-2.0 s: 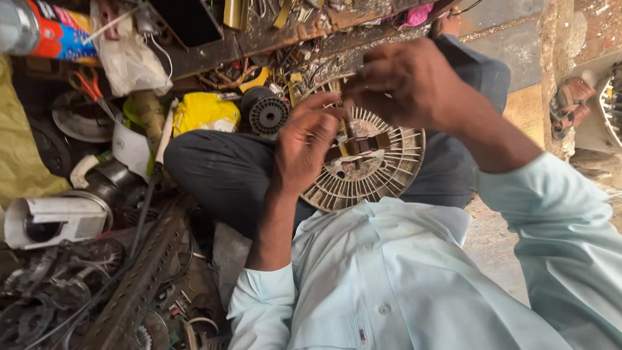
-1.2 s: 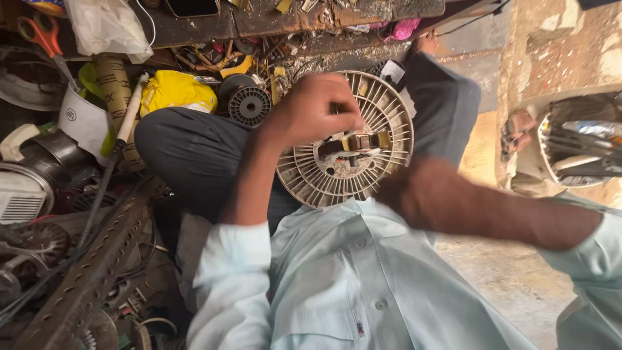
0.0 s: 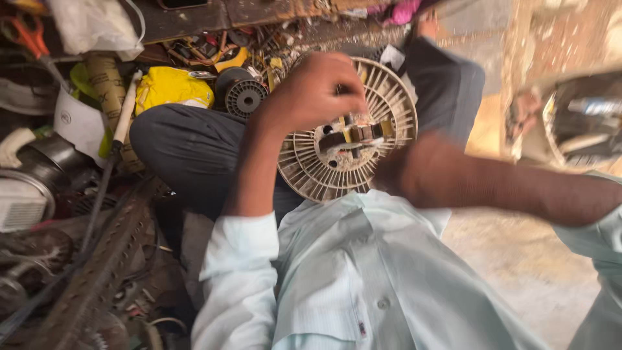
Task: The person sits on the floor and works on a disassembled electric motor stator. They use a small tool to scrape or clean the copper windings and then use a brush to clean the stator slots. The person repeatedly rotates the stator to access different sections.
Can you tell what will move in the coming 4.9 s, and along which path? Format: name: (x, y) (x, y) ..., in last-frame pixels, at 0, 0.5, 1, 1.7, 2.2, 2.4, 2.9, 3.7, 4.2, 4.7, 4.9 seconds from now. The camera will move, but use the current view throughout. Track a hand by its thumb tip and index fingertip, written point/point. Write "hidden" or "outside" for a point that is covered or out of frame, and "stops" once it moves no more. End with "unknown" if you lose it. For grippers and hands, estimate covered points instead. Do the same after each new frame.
motor stator on round ribbed plastic base: (347, 130) (347, 129) (346, 130) (341, 134) (335, 126) (344, 133) (340, 130) (344, 118) (347, 136) (341, 128) (335, 122)
left hand: (374, 101)/(365, 94) (354, 169)/(347, 164) (370, 107)/(355, 100) (370, 104)/(356, 94) (357, 110)/(345, 100) (350, 106)/(346, 100) (362, 97)/(352, 86) (369, 178)/(374, 165) (363, 105)/(356, 101) (372, 101)/(363, 87) (354, 148)/(350, 141)
right hand: (397, 178)/(399, 171) (371, 110)/(371, 101) (415, 107)/(408, 98) (407, 136)/(404, 133) (388, 54)/(384, 46) (411, 184)/(414, 182) (411, 146)/(410, 142) (387, 146)/(379, 141) (395, 195)/(399, 191) (398, 119)/(398, 123) (394, 176)/(376, 173)

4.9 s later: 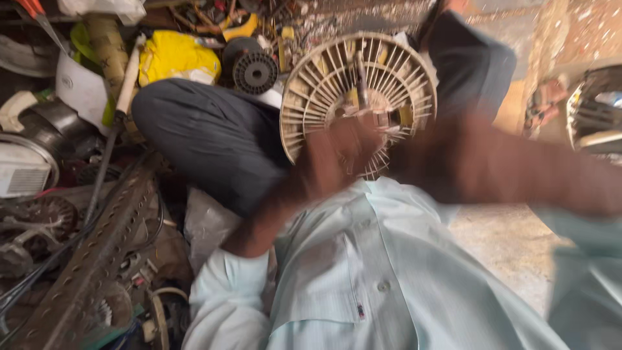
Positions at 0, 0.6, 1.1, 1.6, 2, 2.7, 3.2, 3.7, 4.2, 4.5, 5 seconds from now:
motor stator on round ribbed plastic base: (358, 109) (357, 110) (359, 119) (371, 113) (363, 117) (370, 110) (364, 120) (358, 122) (355, 113) (364, 110) (364, 115)
left hand: (376, 139)/(373, 131) (375, 133)/(378, 128) (402, 77)/(386, 66) (369, 147)/(364, 144) (368, 105)/(366, 97) (379, 165)/(384, 155) (368, 79)/(360, 73) (386, 92)/(374, 79) (385, 85)/(373, 76) (378, 140)/(384, 127) (383, 69)/(377, 64)
right hand: (416, 172)/(398, 167) (416, 188)/(407, 177) (460, 30)/(469, 15) (381, 73)/(377, 65) (407, 186)/(403, 182) (397, 148)/(392, 141) (404, 203)/(417, 196) (444, 125)/(450, 94) (432, 43)/(430, 28) (415, 191)/(419, 186) (433, 156)/(423, 150)

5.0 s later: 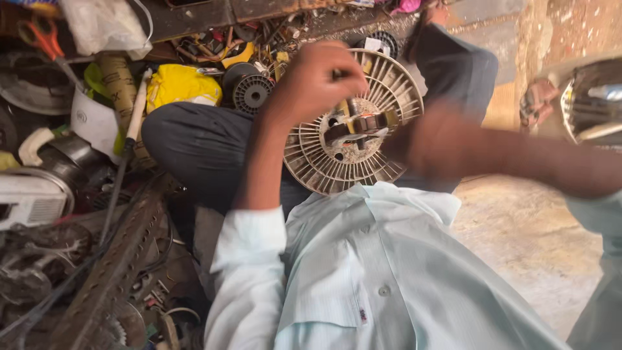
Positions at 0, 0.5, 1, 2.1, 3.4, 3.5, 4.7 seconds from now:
left hand: (366, 80)/(360, 76) (379, 86)/(361, 79) (339, 119)/(332, 120) (366, 157)/(358, 155) (351, 110)/(341, 99) (378, 97)/(361, 96) (363, 125)/(352, 126)
right hand: (423, 158)/(414, 153) (398, 92)/(397, 82) (374, 57)/(375, 44) (357, 92)/(346, 94) (394, 59)/(390, 50) (418, 62)/(423, 54) (382, 61)/(381, 52)

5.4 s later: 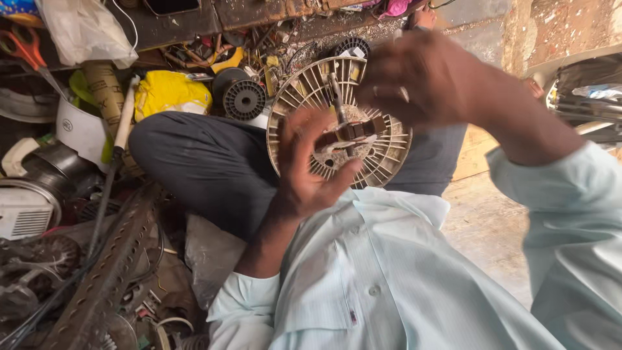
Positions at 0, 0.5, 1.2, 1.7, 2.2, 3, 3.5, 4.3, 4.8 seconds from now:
motor stator on round ribbed plastic base: (340, 129) (345, 134) (341, 135) (348, 144) (339, 136) (345, 133) (341, 134) stops
left hand: (354, 169)/(351, 164) (336, 130)/(326, 133) (344, 152)/(335, 151) (364, 184)/(361, 181) (355, 155)/(347, 150) (350, 159)/(337, 155) (355, 161)/(344, 168) (348, 106)/(335, 104) (341, 113)/(336, 110)
right hand: (372, 106)/(362, 98) (365, 67)/(362, 63) (349, 76)/(344, 70) (360, 129)/(357, 128) (386, 180)/(385, 175) (356, 89)/(346, 89) (366, 134)/(350, 123) (388, 43)/(377, 42) (381, 194)/(382, 193)

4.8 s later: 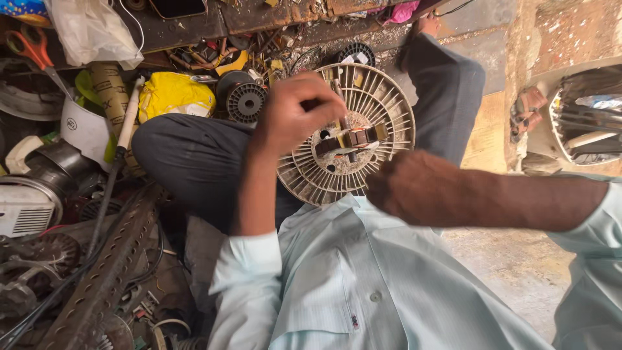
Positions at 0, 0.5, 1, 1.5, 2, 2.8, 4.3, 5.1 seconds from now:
left hand: (344, 110)/(339, 107) (352, 87)/(342, 96) (365, 182)/(367, 170) (364, 107)/(355, 102) (366, 105)/(351, 97) (338, 109)/(334, 102) (339, 130)/(332, 121) (358, 104)/(351, 96)
right hand: (383, 194)/(384, 193) (420, 37)/(426, 28) (408, 218)/(389, 209) (413, 167)/(428, 164) (386, 114)/(369, 108) (393, 196)/(387, 187) (375, 72)/(370, 63) (421, 149)/(432, 147)

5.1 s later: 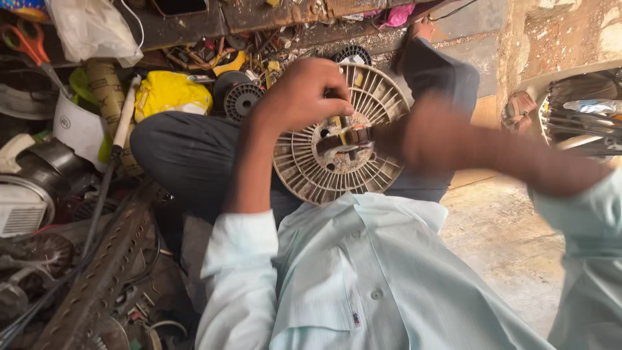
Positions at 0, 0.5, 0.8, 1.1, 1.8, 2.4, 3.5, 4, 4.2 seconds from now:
motor stator on round ribbed plastic base: (341, 135) (337, 142) (337, 138) (343, 130) (350, 122) (349, 133) (346, 124) (343, 139) (350, 125)
left hand: (352, 102)/(345, 94) (362, 116)/(347, 110) (351, 173)/(346, 169) (321, 165)/(312, 153) (378, 152)/(376, 137) (349, 160)/(353, 147) (348, 159)/(344, 152) (360, 117)/(351, 106) (362, 158)/(357, 142)
right hand: (414, 147)/(425, 145) (399, 94)/(387, 84) (377, 181)/(377, 172) (373, 84)/(372, 76) (377, 151)/(379, 139) (376, 149)/(378, 140) (394, 201)/(378, 192) (406, 162)/(401, 150) (377, 156)/(377, 147)

